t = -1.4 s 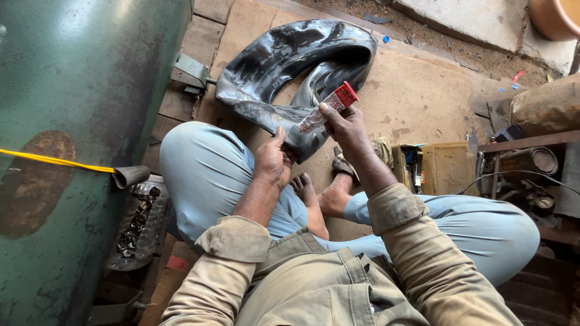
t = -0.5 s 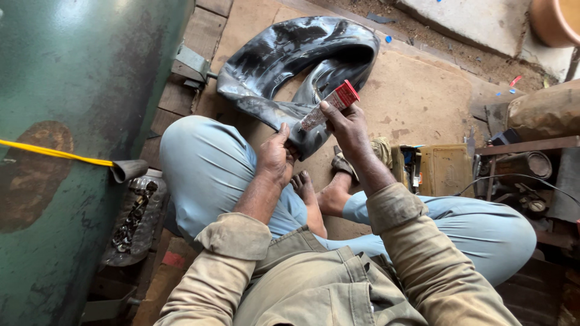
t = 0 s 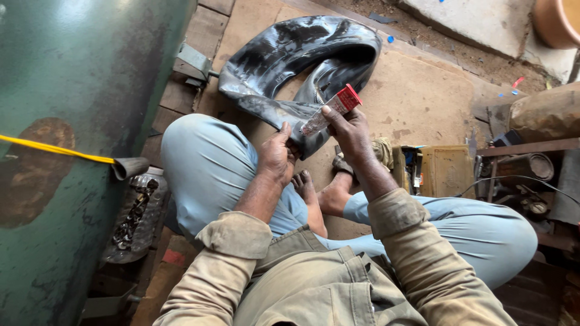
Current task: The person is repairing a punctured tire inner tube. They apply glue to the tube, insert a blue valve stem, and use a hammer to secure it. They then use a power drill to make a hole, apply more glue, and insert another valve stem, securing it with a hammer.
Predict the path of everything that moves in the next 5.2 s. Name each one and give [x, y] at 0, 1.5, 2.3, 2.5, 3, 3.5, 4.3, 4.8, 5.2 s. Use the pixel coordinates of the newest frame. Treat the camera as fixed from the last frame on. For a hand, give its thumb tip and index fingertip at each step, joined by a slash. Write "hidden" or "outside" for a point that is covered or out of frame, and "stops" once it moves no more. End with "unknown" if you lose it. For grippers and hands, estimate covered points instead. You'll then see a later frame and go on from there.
black rubber inner tube: [294, 57] [306, 62] [298, 61] [297, 60] [295, 59] [302, 56] [312, 54] [313, 58] [313, 59]
red and silver glue tube: [331, 109] [313, 155] [306, 150] [305, 151] [305, 151] hidden hidden hidden hidden
left hand: [284, 124]/[295, 125] [320, 145]/[312, 132] [312, 157]/[297, 129] [311, 153]/[296, 132] [312, 148]/[297, 129] [311, 148]/[299, 130] [321, 156]/[313, 137] [319, 155]/[303, 137] [331, 169]/[298, 135]
right hand: [325, 109]/[326, 115] [330, 163]/[320, 179] [325, 146]/[321, 137] [314, 152]/[309, 141] [308, 154]/[311, 145] [309, 156]/[307, 152] [304, 150]/[323, 153] [307, 152]/[324, 153] [314, 154]/[323, 152]

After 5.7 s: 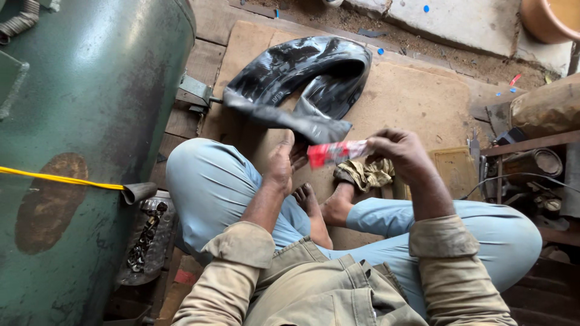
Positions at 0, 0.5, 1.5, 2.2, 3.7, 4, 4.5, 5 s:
red and silver glue tube: [337, 152] [374, 124] [330, 130] [331, 135] [326, 135] [330, 136] [329, 135] [334, 125]
right hand: [377, 136]/[373, 137] [358, 143]/[358, 126] [313, 148]/[316, 141] [312, 148]/[317, 140] [312, 148]/[315, 138] stops

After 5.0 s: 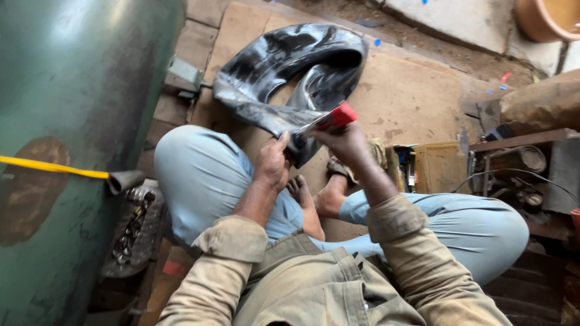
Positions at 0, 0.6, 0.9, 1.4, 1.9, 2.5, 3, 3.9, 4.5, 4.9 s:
black rubber inner tube: [285, 64] [286, 66] [284, 67] [284, 66] [285, 66] [282, 67] [289, 69] [298, 68] [309, 76] [324, 72]
red and silver glue tube: [331, 120] [321, 132] [326, 131] [335, 132] [330, 126] [329, 123] [336, 128] [337, 129] [441, 129] [421, 183]
left hand: [285, 134]/[294, 133] [285, 134]/[294, 133] [285, 134]/[293, 132] [283, 132]/[292, 131] [284, 133]/[293, 133] [285, 133]/[295, 131] [285, 135]/[294, 133] [286, 135]/[296, 133] [291, 137]/[296, 139] [310, 134]/[317, 135]
right hand: [311, 140]/[314, 132] [306, 142]/[308, 130] [309, 144]/[312, 133] [313, 146]/[316, 136] [308, 143]/[310, 132] [309, 139]/[311, 131] [315, 141]/[318, 134] [320, 143]/[323, 135] [432, 136]/[430, 137] [427, 191]/[435, 192]

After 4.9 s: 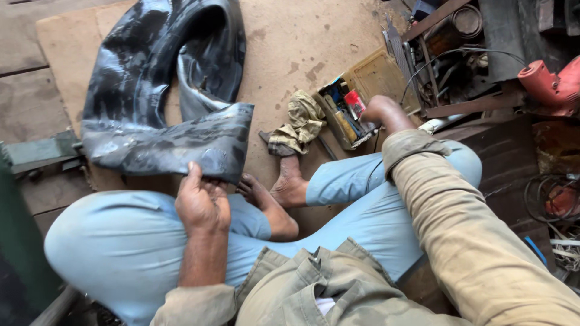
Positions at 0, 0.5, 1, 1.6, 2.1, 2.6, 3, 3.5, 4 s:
black rubber inner tube: [154, 80] [154, 76] [163, 74] [157, 90] [158, 78] [159, 76] [154, 76] [139, 94] [113, 112]
red and silver glue tube: [357, 107] [355, 114] [354, 121] hidden hidden hidden hidden hidden hidden
small round blue-backed patch: hidden hidden [399, 76] [363, 117] hidden hidden hidden [257, 115] [219, 184]
yellowish hinged repair kit box: [364, 98] [364, 98] [366, 102] [345, 119] [354, 107] [356, 100] [374, 104] [365, 120] [365, 120]
left hand: [189, 163]/[200, 157] [179, 162]/[190, 154] [184, 161]/[194, 151] [183, 168]/[194, 160] [183, 166]/[192, 156] [181, 163]/[192, 154] [177, 165]/[188, 155] [182, 171]/[193, 169] [202, 192]/[205, 185]
right hand: [364, 118]/[372, 113] [341, 98]/[337, 94] [403, 67]/[410, 70] [362, 112]/[363, 113] [320, 126]/[326, 123] [323, 83]/[326, 81] [350, 98]/[356, 84] [260, 112]/[258, 109] [226, 176]/[220, 175]

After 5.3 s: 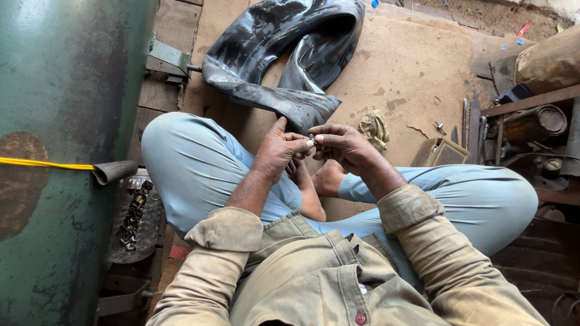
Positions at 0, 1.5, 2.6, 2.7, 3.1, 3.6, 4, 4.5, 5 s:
right hand: [320, 136]/[311, 133] [315, 135]/[313, 137] [322, 133]/[317, 133] [327, 132]/[321, 131] [324, 135]/[321, 125] [322, 130]/[317, 136] [315, 138]/[314, 139] stops

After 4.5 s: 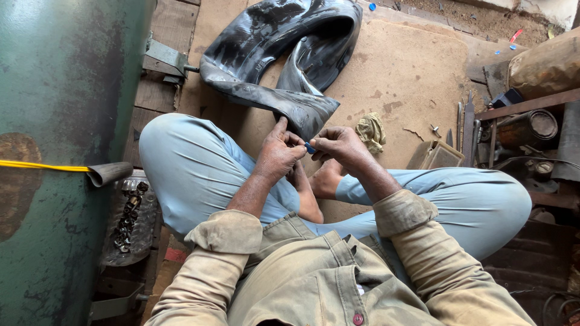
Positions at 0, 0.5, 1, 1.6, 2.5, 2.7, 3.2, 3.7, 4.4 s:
black rubber inner tube: [263, 43] [263, 43] [263, 43] [265, 43] [270, 48] [273, 48] [274, 48] [271, 48] [268, 46]
small round blue-backed patch: [309, 148] [310, 147] [308, 147] [308, 143] [322, 114] [316, 118] [300, 128] [295, 130] [293, 135]
left hand: [304, 148]/[285, 113] [303, 149]/[285, 114] [302, 144]/[279, 115] [302, 142]/[278, 116] [283, 122]/[289, 128] [274, 120]/[285, 125] stops
right hand: [312, 141]/[313, 144] [314, 140]/[314, 144] [313, 144]/[311, 142] [313, 140]/[313, 138] [328, 115]/[323, 108] [321, 114]/[317, 113] [306, 125]/[306, 129] [301, 127]/[301, 131] [297, 132]/[298, 132]

